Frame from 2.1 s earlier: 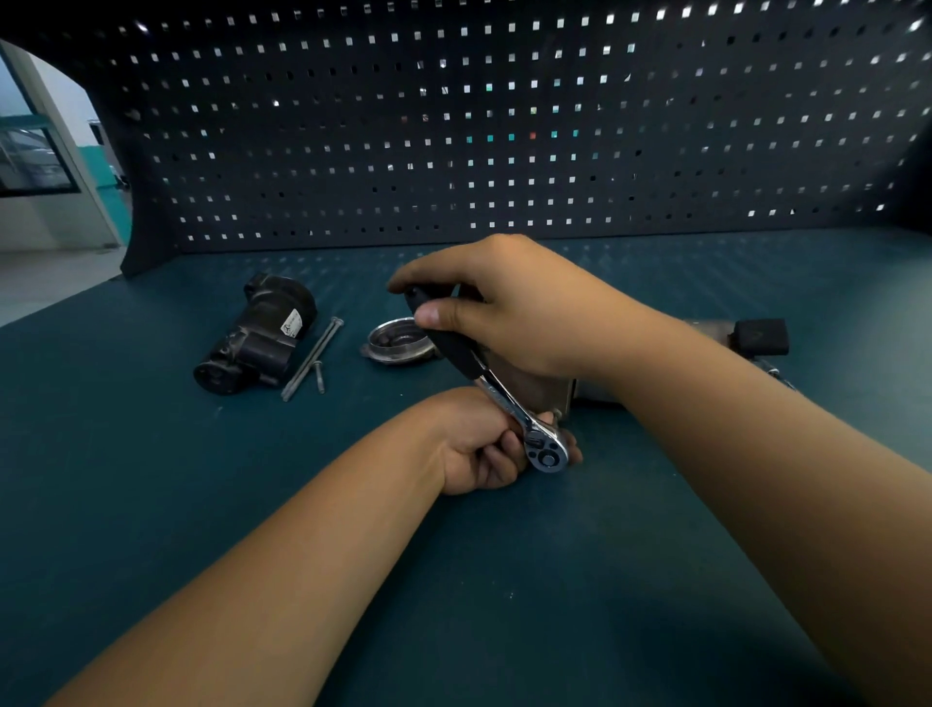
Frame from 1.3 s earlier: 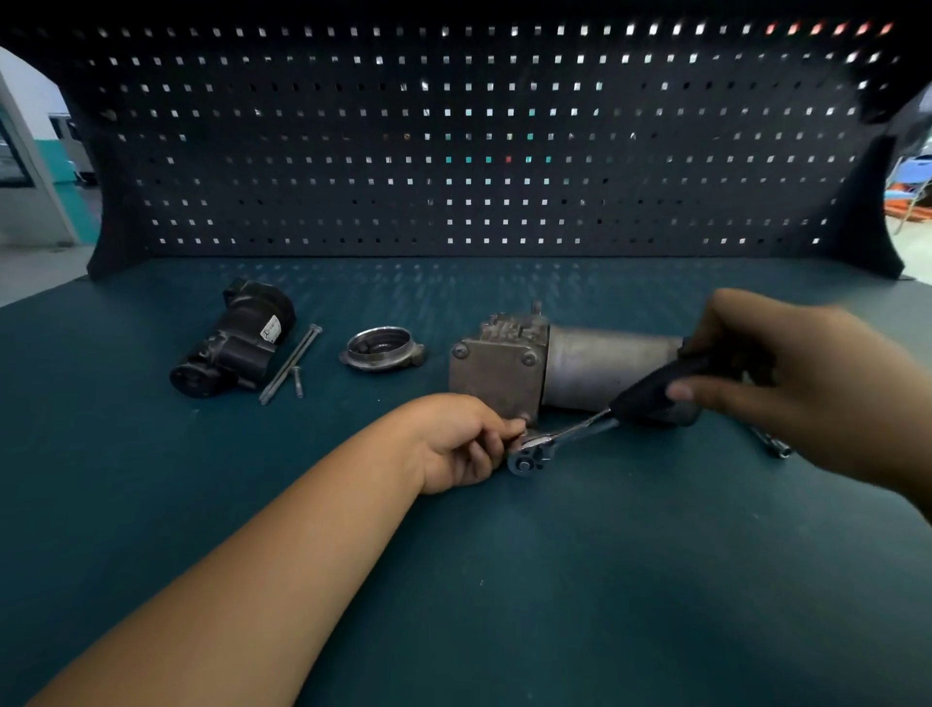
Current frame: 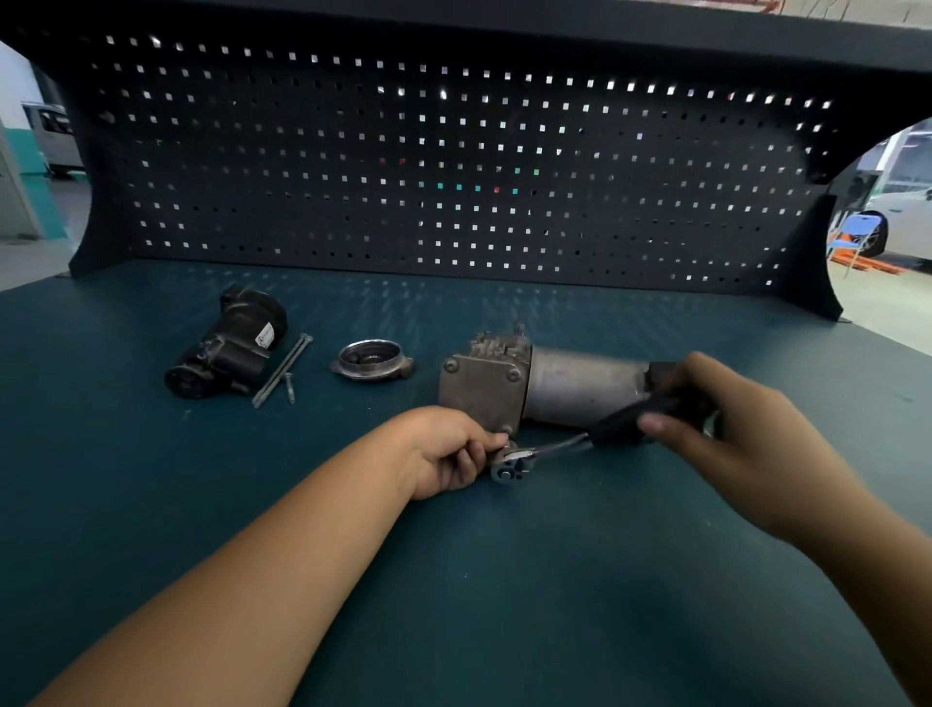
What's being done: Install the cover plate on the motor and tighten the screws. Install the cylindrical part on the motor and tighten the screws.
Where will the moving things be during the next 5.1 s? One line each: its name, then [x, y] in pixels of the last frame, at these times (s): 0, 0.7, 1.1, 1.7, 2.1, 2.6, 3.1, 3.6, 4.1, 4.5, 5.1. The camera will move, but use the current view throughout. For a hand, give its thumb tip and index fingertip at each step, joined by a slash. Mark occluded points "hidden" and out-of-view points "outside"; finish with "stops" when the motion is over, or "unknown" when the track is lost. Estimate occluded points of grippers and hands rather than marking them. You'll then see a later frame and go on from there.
ratchet wrench with black handle: [597, 434] [479, 387] [566, 391] [593, 502] [476, 390] [508, 396] [606, 436] [623, 475] [809, 455] [757, 459] [723, 453]
left hand: [501, 445]/[503, 443] [482, 450]/[504, 441] [501, 441]/[504, 436] [500, 447]/[507, 450] [482, 451]/[507, 442] [498, 443]/[497, 441] [504, 445]/[503, 445] [505, 450]/[505, 452] [497, 427]/[500, 441] [509, 407]/[450, 342] [531, 415]/[469, 341]
right hand: [638, 421]/[662, 413] [422, 324]/[430, 305] [587, 341]/[596, 342] [629, 520]/[653, 513] [421, 339]/[444, 328] [491, 331]/[497, 327] [648, 407]/[650, 419] [652, 467]/[657, 479] [857, 412]/[824, 427] [713, 470]/[744, 481] [626, 449]/[654, 358]

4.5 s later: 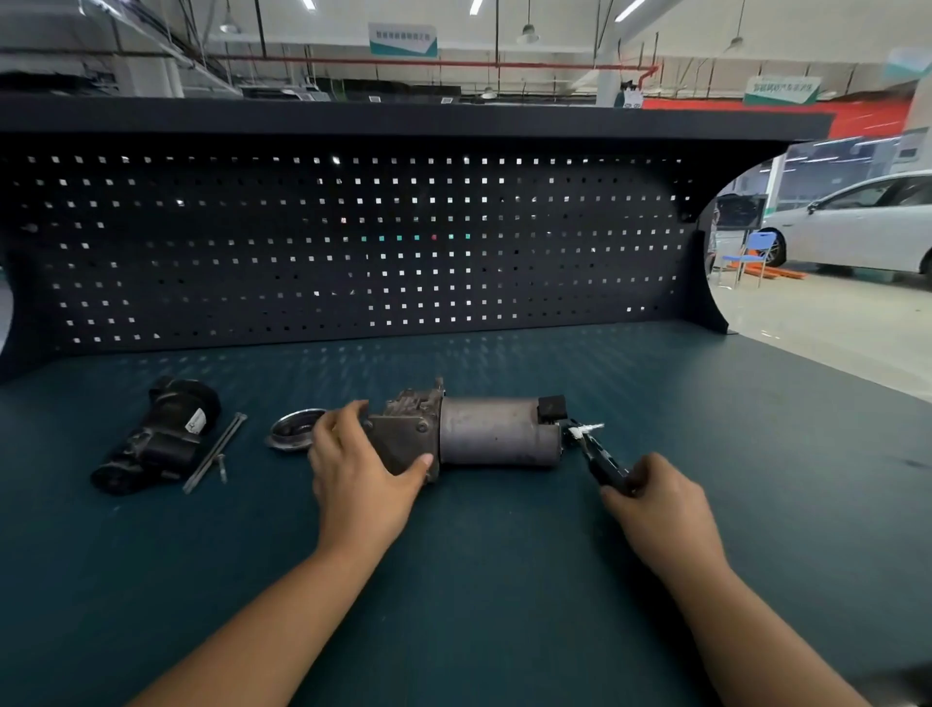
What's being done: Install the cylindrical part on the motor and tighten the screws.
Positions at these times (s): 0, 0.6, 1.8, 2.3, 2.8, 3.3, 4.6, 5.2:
ratchet wrench with black handle: [609, 469] [588, 466] stops
grey metal motor with gearbox: [463, 431] [469, 430] [459, 427] [452, 425] [431, 389] [411, 439] stops
round metal cover plate: [299, 430] [299, 430] [299, 430] [299, 430] [299, 430] [299, 430] [281, 391] [254, 230]
left hand: [425, 455]/[365, 405] [447, 460]/[384, 401] [452, 468]/[422, 379] [495, 440]/[464, 364] [486, 435]/[402, 335] [431, 380]/[403, 329] [279, 395]/[263, 407] [189, 239]/[218, 238]
right hand: [604, 484]/[628, 489] [536, 477]/[554, 392] [513, 466]/[532, 382] [479, 478]/[512, 365] [477, 480]/[519, 337] [444, 516]/[455, 407] [398, 454]/[414, 363] [401, 429]/[473, 305]

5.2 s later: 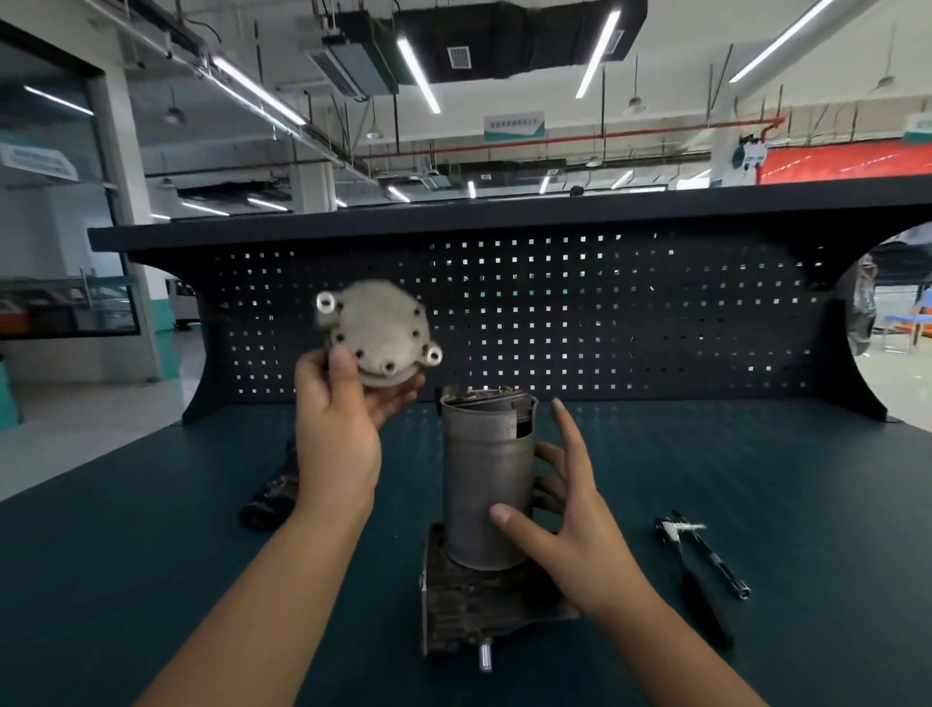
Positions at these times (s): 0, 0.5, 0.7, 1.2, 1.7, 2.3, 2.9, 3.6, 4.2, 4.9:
round metal cover plate: [379, 332] [407, 441] [412, 444] [363, 419] [399, 368] [490, 368] [506, 389] [505, 375] [489, 376] [494, 384]
left hand: [333, 343]/[353, 340] [370, 451]/[399, 436] [379, 451]/[407, 439] [318, 430]/[353, 414] [364, 339]/[412, 353] [502, 304]/[491, 345] [549, 353]/[514, 367] [538, 383]/[511, 340] [525, 376]/[493, 355] [525, 388]/[504, 373]
right hand: [485, 511]/[556, 399] [483, 472]/[502, 398] [482, 474]/[501, 404] [478, 513]/[540, 397] [480, 504]/[538, 400] stops

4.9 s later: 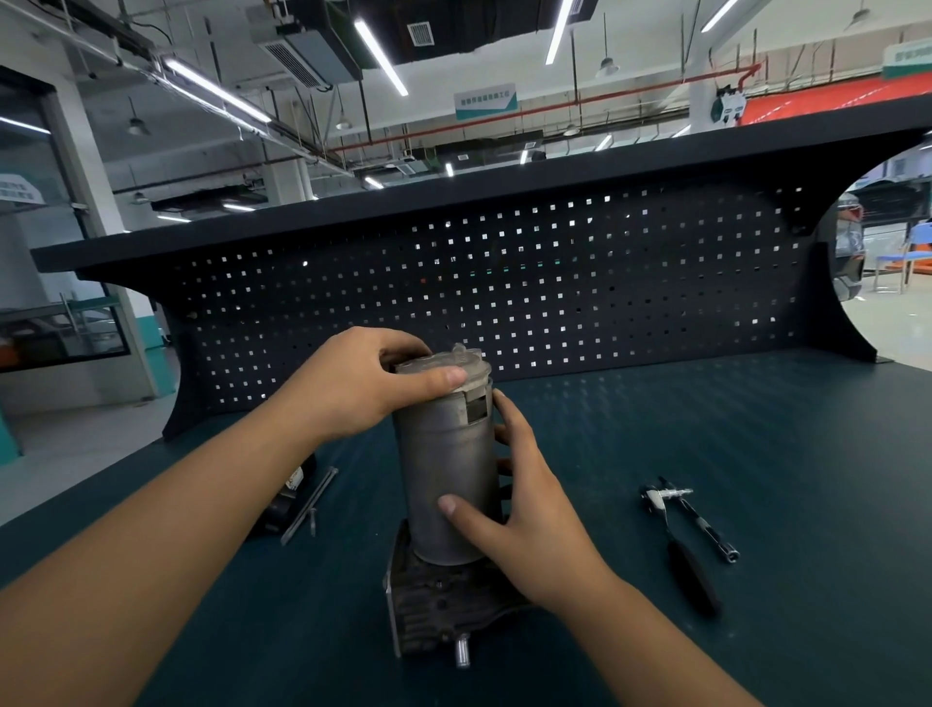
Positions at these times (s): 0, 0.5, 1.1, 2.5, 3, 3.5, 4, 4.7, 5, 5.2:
long steel bolt: [310, 507] [310, 507] [310, 507] [310, 507] [308, 502] [309, 502] [312, 516] [280, 239] [340, 261] [339, 256]
left hand: [464, 370]/[453, 355] [500, 449]/[519, 338] [492, 430]/[519, 360] [287, 432]/[326, 379] [287, 533]/[294, 519] [287, 534]/[273, 532] [318, 510]/[315, 516] [342, 316]/[346, 301] [381, 331]/[385, 323] [380, 331]/[387, 322]
right hand: [437, 501]/[490, 385] [438, 502]/[490, 384] [438, 502]/[496, 384] [441, 516]/[495, 378] [446, 523]/[490, 383] [447, 521]/[490, 384] [447, 516]/[492, 383] stops

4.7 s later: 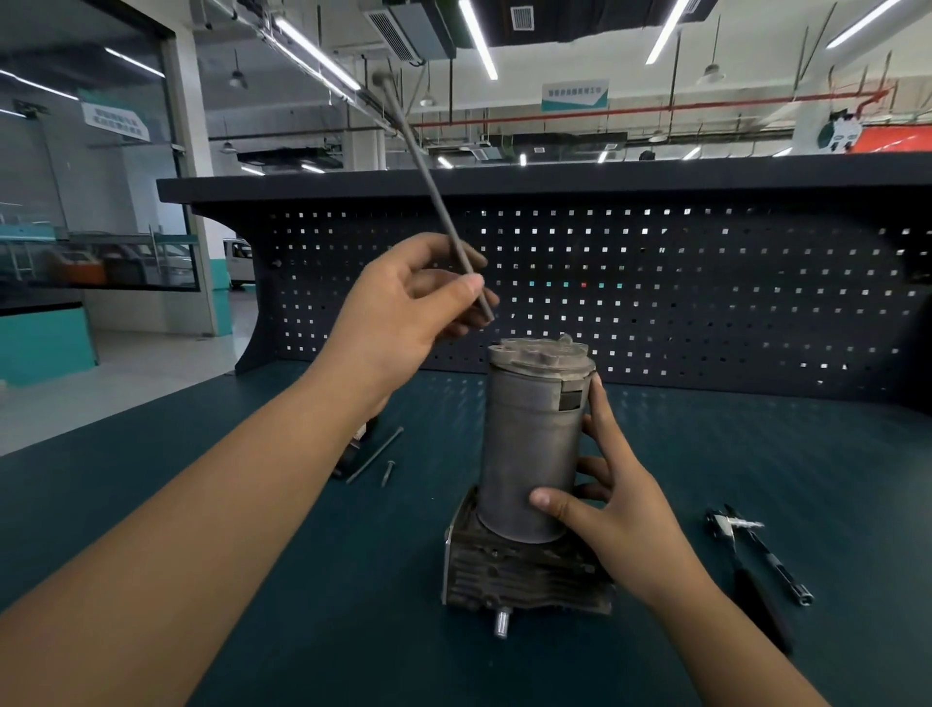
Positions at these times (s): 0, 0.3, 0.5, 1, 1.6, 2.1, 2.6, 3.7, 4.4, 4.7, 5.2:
long steel bolt: [437, 198] [483, 228] [483, 223] [494, 245] [493, 391] [490, 425] stops
left hand: [474, 281]/[485, 267] [506, 302]/[514, 295] [505, 302]/[516, 294] [504, 308]/[518, 298] [521, 305]/[528, 266] [524, 330]/[529, 324] [501, 495]/[482, 480] [492, 500]/[482, 495] [506, 491]/[477, 484] [496, 485]/[462, 503] [511, 492]/[464, 494]

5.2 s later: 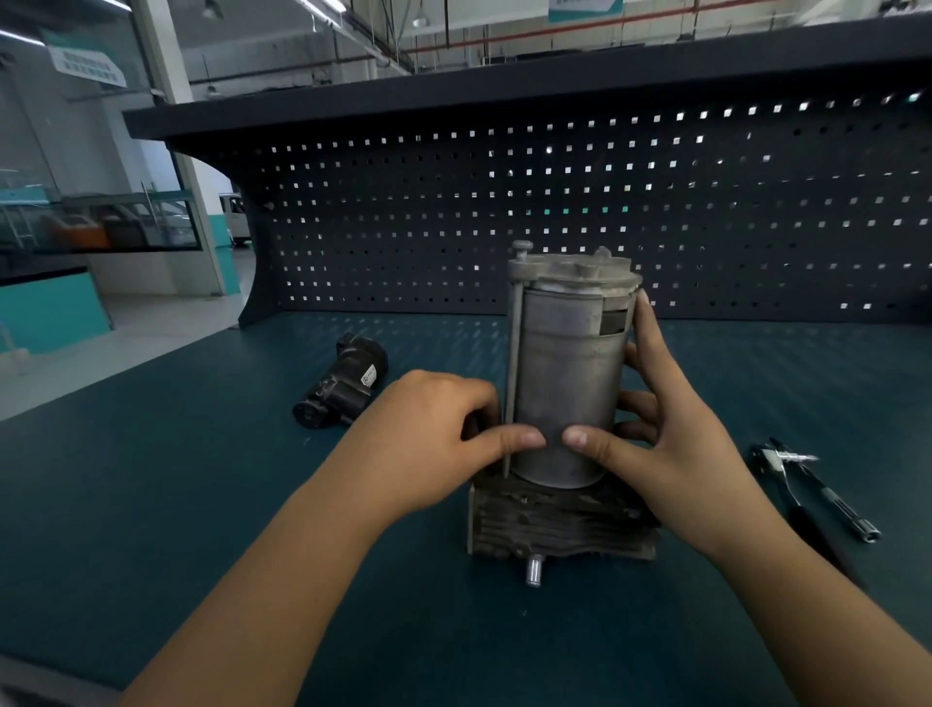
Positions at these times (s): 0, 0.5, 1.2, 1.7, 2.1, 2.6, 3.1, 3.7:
ratchet wrench with black handle: [798, 513] [798, 513] [798, 513] [802, 510] [837, 362] [733, 42] [665, 101] [666, 98]
grey metal motor with gearbox: [564, 421] [564, 420] [557, 429] [572, 410] [560, 402] [556, 407] stops
left hand: [544, 434]/[487, 438] [520, 412]/[474, 435] [561, 317]/[527, 226] [601, 309]/[574, 244] [582, 311]/[568, 245] [600, 314]/[609, 252] [594, 313]/[600, 255] [595, 306]/[596, 260]
right hand: [573, 441]/[647, 276] [573, 441]/[651, 282] [550, 432]/[625, 295] [749, 519]/[787, 494] [810, 370]/[850, 387] [765, 69]/[718, 127] [698, 117]/[665, 189] [690, 116]/[659, 185]

